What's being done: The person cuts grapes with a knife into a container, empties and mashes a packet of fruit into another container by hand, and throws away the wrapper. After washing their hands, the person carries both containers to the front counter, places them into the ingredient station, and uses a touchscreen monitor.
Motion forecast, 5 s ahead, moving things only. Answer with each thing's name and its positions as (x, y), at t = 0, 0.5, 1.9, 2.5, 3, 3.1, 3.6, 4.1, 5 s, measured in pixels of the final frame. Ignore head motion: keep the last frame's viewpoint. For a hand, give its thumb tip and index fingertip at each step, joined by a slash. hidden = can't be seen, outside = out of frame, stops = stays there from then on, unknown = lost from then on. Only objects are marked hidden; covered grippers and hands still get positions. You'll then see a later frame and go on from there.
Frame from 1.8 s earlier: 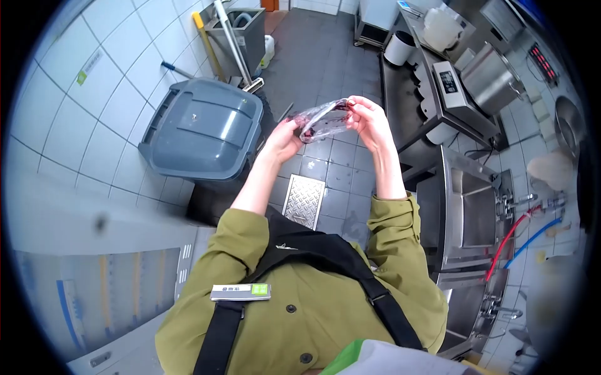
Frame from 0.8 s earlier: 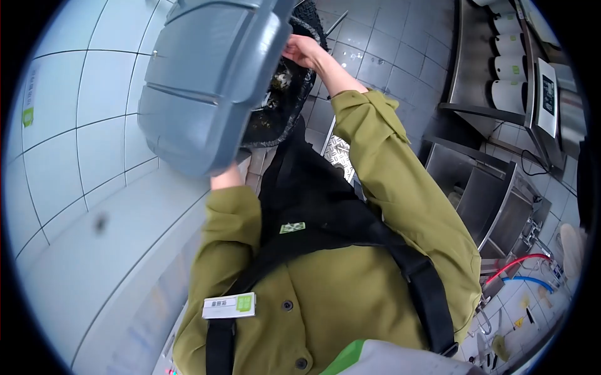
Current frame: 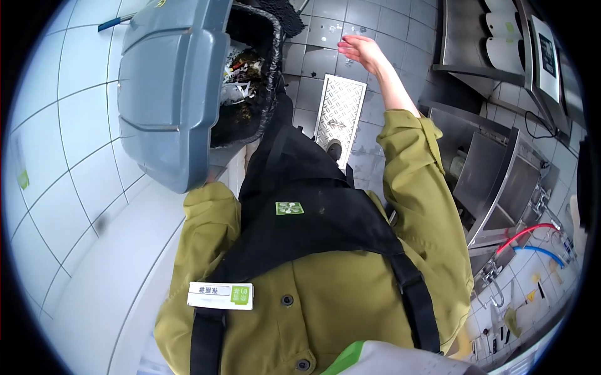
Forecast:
gray trash bin lid: (172, 92) (180, 74) hidden hidden hidden hidden hidden hidden hidden
left hand: (196, 133)/(187, 132) (257, 96)/(250, 92) (480, 282)/(480, 281) (471, 273)/(472, 270) (474, 271)/(475, 276) (471, 268)/(472, 272) (477, 262)/(474, 263) (475, 272)/(474, 272) (478, 279)/(476, 275)
right hand: (349, 39)/(344, 38) (465, 158)/(461, 147) (482, 285)/(482, 285) (475, 269)/(476, 267) (470, 272)/(473, 267) (471, 271)/(473, 265) (477, 270)/(477, 266) (473, 281)/(469, 278) (474, 281)/(475, 277)

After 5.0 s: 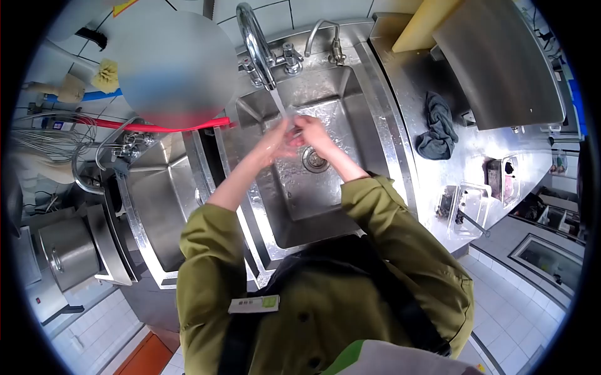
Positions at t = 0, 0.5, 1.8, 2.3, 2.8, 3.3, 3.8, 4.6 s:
clear container of cut grapes with scoop: (463, 207) (463, 207) (467, 208) (389, 281) (230, 368) (177, 363) (146, 362) (140, 370)
clear container of dark mashed fruit with scoop: (501, 178) (501, 178) (501, 178) (498, 178) (293, 268) (138, 318) (111, 324) (122, 351)
small dark cutting tool: (295, 133) (308, 136) hidden hidden hidden hidden hidden hidden
left hand: (288, 118)/(291, 119) (290, 137)/(294, 134) (457, 226)/(452, 228) (377, 310)/(378, 313) (244, 372)/outside (188, 369)/(189, 370) (153, 364)/(153, 365) (144, 371)/(144, 371)
right hand: (300, 127)/(296, 124) (301, 59)/(305, 59) (522, 207)/(523, 207) (506, 194)/(502, 195) (322, 300)/(320, 294) (137, 325)/(139, 324) (110, 327)/(111, 326) (118, 349)/(119, 348)

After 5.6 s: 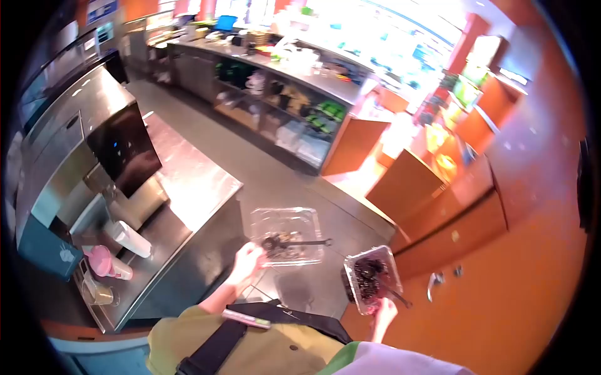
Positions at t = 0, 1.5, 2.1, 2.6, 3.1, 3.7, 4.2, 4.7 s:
clear container of cut grapes with scoop: (286, 236) (174, 61) (152, 51) (138, 51) (127, 50) (109, 53) (103, 49) (91, 55)
clear container of dark mashed fruit with scoop: (372, 278) (210, 47) (180, 40) (159, 41) (143, 42) (118, 48) (117, 46) (98, 53)
left hand: (261, 250)/(259, 252) (173, 67)/(172, 67) (148, 55)/(148, 56) (137, 55)/(136, 55) (125, 53)/(124, 53) (109, 55)/(109, 55) (101, 52)/(101, 52) (91, 58)/(90, 58)
right hand: (384, 299)/(379, 301) (218, 50)/(219, 50) (185, 42)/(185, 43) (163, 42)/(163, 42) (148, 42)/(148, 43) (122, 48)/(122, 48) (120, 46)/(120, 46) (101, 52)/(102, 52)

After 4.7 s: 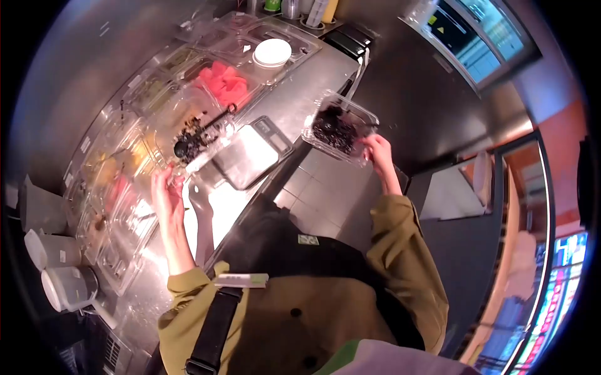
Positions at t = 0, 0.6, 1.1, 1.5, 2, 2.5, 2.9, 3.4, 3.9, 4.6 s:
clear container of cut grapes with scoop: (194, 133) (242, 37) (261, 9) (266, 3) (275, 26) (285, 20) (285, 20) (285, 20) (285, 20) hidden
clear container of dark mashed fruit with scoop: (339, 128) (309, 78) (309, 78) (309, 78) (309, 78) (309, 78) (313, 78) (297, 42) (289, 50) hidden
clear rectangular plastic lid: (293, 45) (293, 45) (280, 37) (299, 26) (342, 37) (345, 33) (347, 29) (369, 8) (323, 13) (282, 27)
left hand: (167, 169)/(164, 170) (222, 62)/(220, 62) (243, 26)/(244, 28) (246, 19)/(248, 21) (261, 33)/(253, 32) unknown
right hand: (366, 140)/(366, 143) (334, 55)/(331, 51) (303, 54)/(300, 39) (321, 40)/(318, 22) (373, 53)/(367, 38) unknown

